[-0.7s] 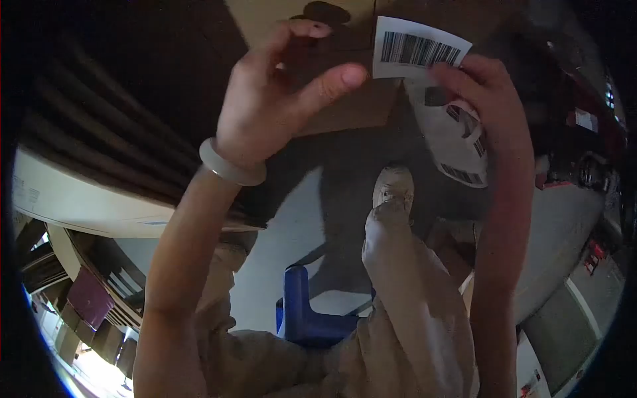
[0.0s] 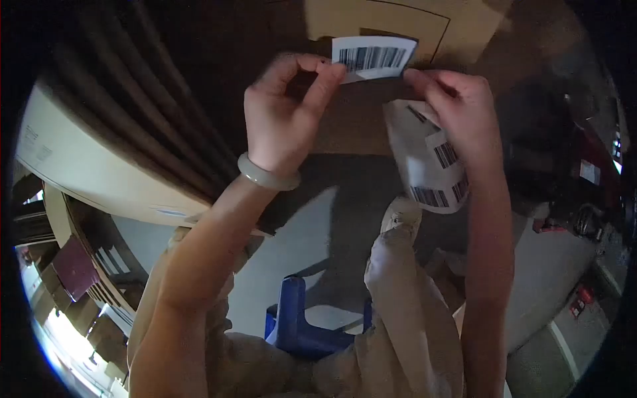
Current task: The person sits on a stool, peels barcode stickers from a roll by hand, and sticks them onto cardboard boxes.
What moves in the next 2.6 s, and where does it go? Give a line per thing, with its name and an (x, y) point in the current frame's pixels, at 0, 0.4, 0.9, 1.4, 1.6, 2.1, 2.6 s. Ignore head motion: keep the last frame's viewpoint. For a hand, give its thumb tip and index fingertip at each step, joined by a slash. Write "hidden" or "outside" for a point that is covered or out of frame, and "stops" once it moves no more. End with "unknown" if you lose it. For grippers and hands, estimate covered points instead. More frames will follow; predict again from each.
white barcode sticker: (372, 58) (361, 46) (354, 44) (351, 34) (353, 33) (351, 25) (349, 32)
curled strip of barcode stickers: (426, 157) (406, 149) (400, 143) (389, 131) (389, 129) (392, 120) (408, 112)
left hand: (344, 74)/(335, 72) (327, 60)/(320, 57) (324, 55)/(311, 54) (324, 42)/(310, 43) (323, 38)/(310, 41) (329, 31)/(305, 35) (317, 28)/(276, 43)
right hand: (406, 83)/(411, 90) (399, 70)/(395, 67) (390, 68)/(390, 67) (385, 54)/(385, 55) (386, 52)/(388, 55) (381, 43)/(392, 52) (392, 17)/(410, 47)

